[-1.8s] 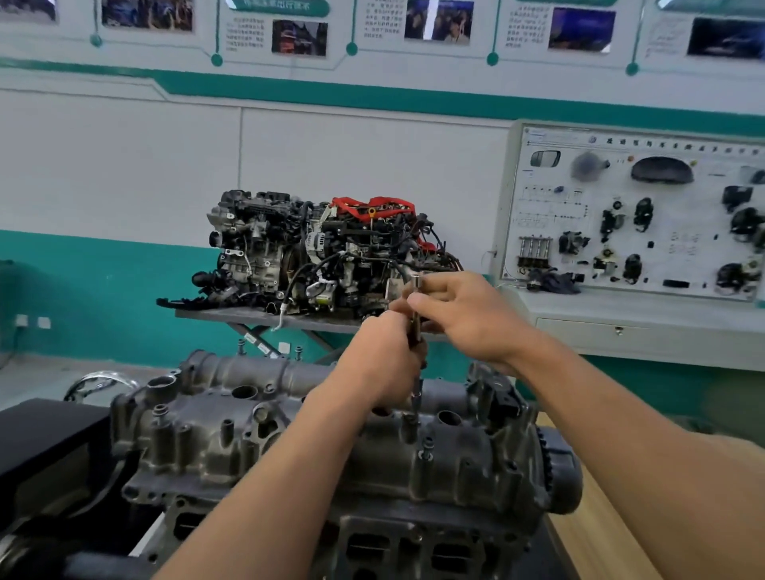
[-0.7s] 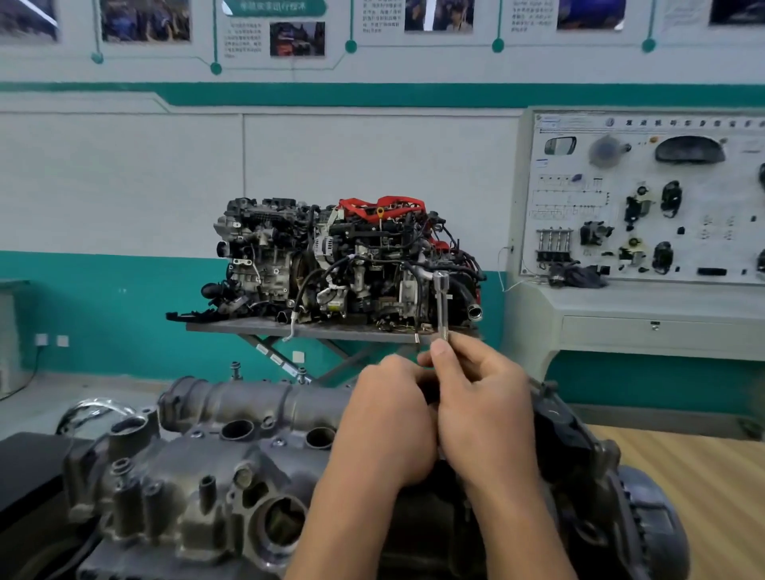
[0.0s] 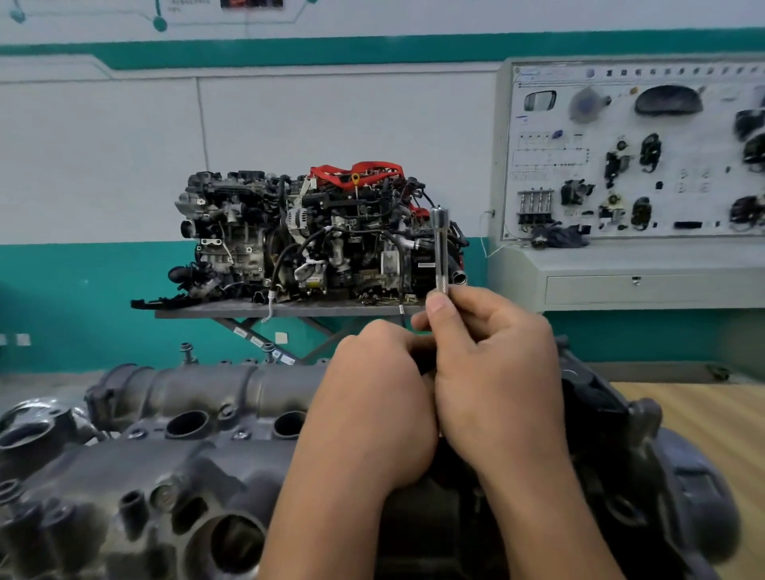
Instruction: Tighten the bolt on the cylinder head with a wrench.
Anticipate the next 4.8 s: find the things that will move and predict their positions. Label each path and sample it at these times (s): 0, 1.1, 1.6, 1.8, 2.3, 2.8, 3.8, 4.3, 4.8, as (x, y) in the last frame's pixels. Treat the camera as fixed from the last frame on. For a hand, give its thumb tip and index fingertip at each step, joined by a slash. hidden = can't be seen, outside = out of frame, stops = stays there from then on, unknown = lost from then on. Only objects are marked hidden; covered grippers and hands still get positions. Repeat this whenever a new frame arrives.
chrome socket extension bar: (441, 281) (464, 293) (465, 292) (463, 296) (468, 300) (457, 299) (457, 309) (575, 200) hidden
silver-tipped bit socket: hidden (450, 406) (452, 411) (451, 411) (453, 412) (449, 415) (447, 413) (531, 365) hidden
left hand: (434, 374)/(464, 380) (464, 343)/(449, 361) (472, 344)/(462, 364) (492, 306)/(466, 331) (476, 321)/(466, 332) (487, 324)/(467, 325) (459, 315)/(466, 314) (595, 187)/(606, 223) unknown
right hand: (435, 291)/(421, 314) (441, 274)/(466, 308) (449, 218)/(513, 226) (443, 209)/(516, 226) (461, 220)/(521, 216) (436, 214)/(508, 228) (424, 224)/(493, 236) (574, 50)/(660, 86) unknown

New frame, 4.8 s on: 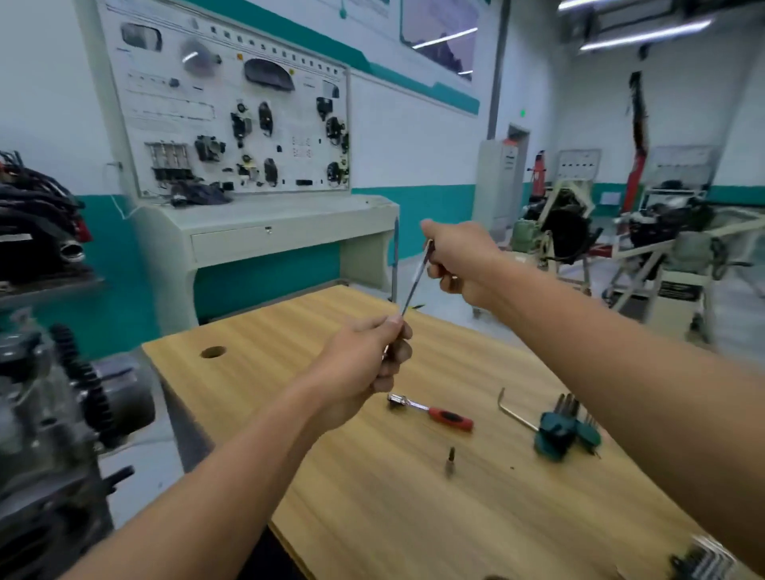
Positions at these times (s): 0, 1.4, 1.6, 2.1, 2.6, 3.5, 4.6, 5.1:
chrome socket extension bar: (414, 287) (477, 373) (478, 374) (476, 309) (378, 256) outside outside outside
black-tipped bit socket: (451, 462) (451, 462) (451, 456) hidden hidden hidden outside outside
left hand: (396, 321)/(408, 341) (424, 443)/(444, 411) (455, 467)/(463, 445) (444, 363)/(459, 361) (336, 310)/(357, 307) outside outside outside
right hand: (421, 228)/(426, 245) (471, 298)/(475, 332) (473, 300)/(481, 336) (514, 236)/(507, 273) (422, 160)/(414, 203) outside outside outside

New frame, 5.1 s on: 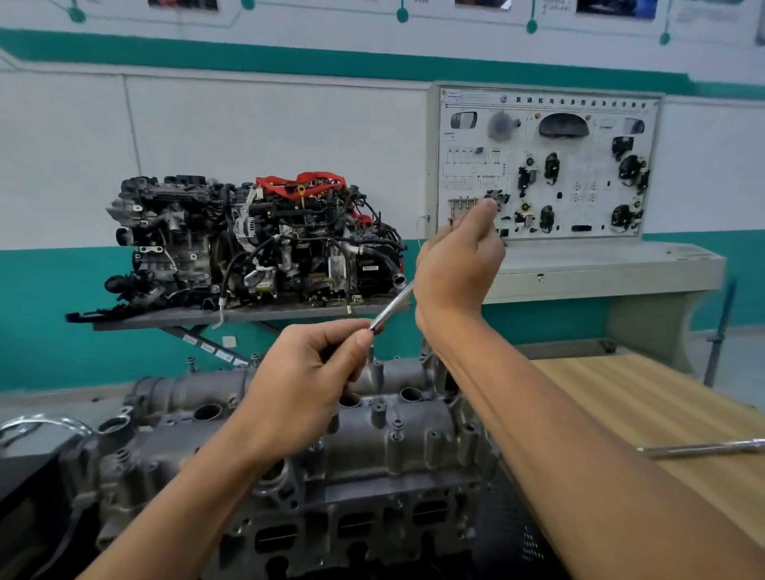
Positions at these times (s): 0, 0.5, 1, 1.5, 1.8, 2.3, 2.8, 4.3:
chrome socket extension bar: (400, 299) (397, 289) (387, 283) (389, 305) (399, 353) (409, 368) (405, 342) (397, 322)
black-tipped bit socket: (358, 337) (357, 341) (345, 338) (359, 346) (395, 403) (411, 424) (398, 415) (398, 409)
left hand: (367, 328)/(389, 337) (354, 328)/(385, 344) (335, 311)/(374, 340) (350, 313)/(378, 357) (413, 376)/(417, 366) (420, 402)/(420, 404) (406, 384)/(408, 387) (412, 345)/(405, 343)
right hand: (489, 202)/(456, 240) (494, 182)/(456, 225) (484, 167)/(440, 213) (471, 190)/(433, 234) (408, 222)/(399, 268) (391, 250)/(396, 295) (406, 236)/(404, 281) (377, 307)/(401, 312)

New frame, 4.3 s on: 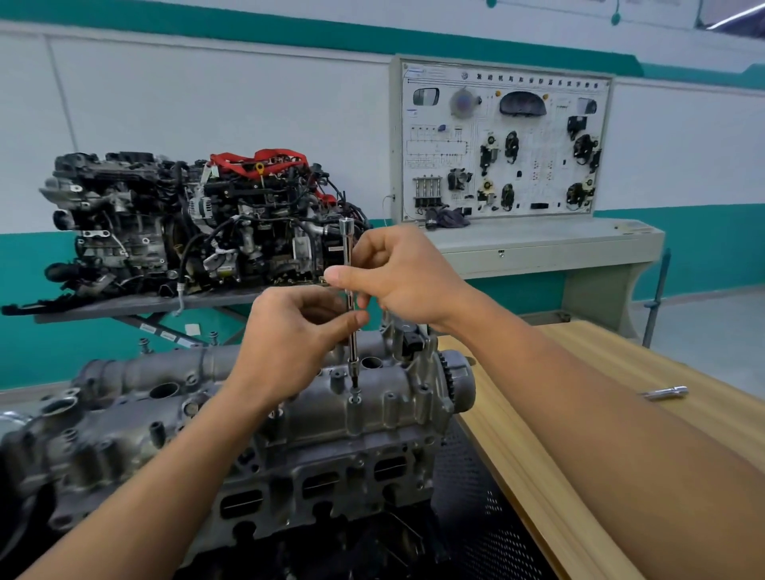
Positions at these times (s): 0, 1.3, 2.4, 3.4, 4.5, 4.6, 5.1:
left hand: (365, 312)/(358, 310) (362, 301)/(370, 313) (360, 322)/(381, 318) (373, 330)/(364, 328) (376, 336)/(370, 344) (372, 335)/(370, 341) (375, 342)/(357, 361)
right hand: (329, 276)/(353, 280) (345, 265)/(342, 269) (345, 271)/(338, 273) (332, 278)/(365, 288) (337, 287)/(366, 291) (335, 285)/(356, 284) (329, 281)/(364, 293)

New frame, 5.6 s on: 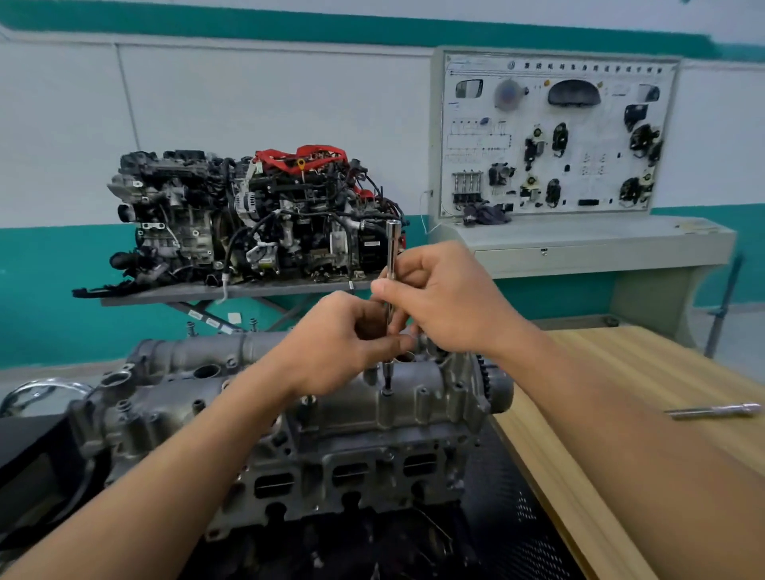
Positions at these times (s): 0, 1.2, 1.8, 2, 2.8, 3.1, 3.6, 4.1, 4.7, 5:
chrome socket extension bar: (391, 293) (389, 292) (377, 268) (331, 240) (301, 280) (307, 281) (298, 279) (297, 282) stops
black-tipped bit socket: (387, 374) (389, 376) (376, 360) (324, 343) (299, 379) (302, 377) (300, 377) stops
left hand: (413, 341)/(388, 352) (410, 334)/(395, 352) (389, 314)/(394, 322) (350, 292)/(344, 302) (312, 334)/(318, 327) (317, 337)/(322, 332) (309, 328)/(318, 333) (307, 320)/(306, 326) (303, 315)/(314, 328) (314, 322)/(315, 335)
right hand: (375, 284)/(387, 303) (372, 280)/(395, 300) (358, 257)/(375, 284) (321, 224)/(324, 255) (291, 258)/(282, 275) (298, 264)/(288, 277) (284, 260)/(289, 273) (279, 258)/(293, 266) (280, 265)/(270, 268) (277, 276)/(297, 278)

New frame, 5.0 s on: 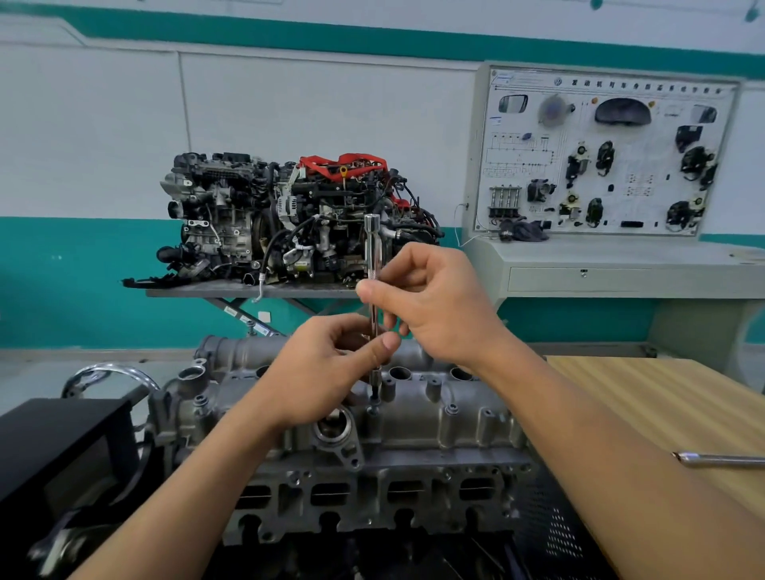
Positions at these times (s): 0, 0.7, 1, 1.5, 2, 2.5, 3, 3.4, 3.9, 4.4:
left hand: (397, 335)/(386, 346) (394, 337)/(391, 341) (390, 346)/(380, 352) (395, 350)/(380, 354) (400, 353)/(397, 339) (377, 346)/(398, 336) (378, 337)/(394, 341) (392, 349)/(382, 355) (394, 347)/(379, 341) (395, 349)/(396, 340)
right hand: (359, 286)/(380, 289) (362, 289)/(357, 287) (360, 287)/(365, 285) (362, 285)/(385, 288) (363, 279)/(386, 287) (373, 286)/(366, 295) (367, 286)/(370, 289) (347, 285)/(389, 298) (358, 284)/(383, 292) (369, 276)/(384, 287)

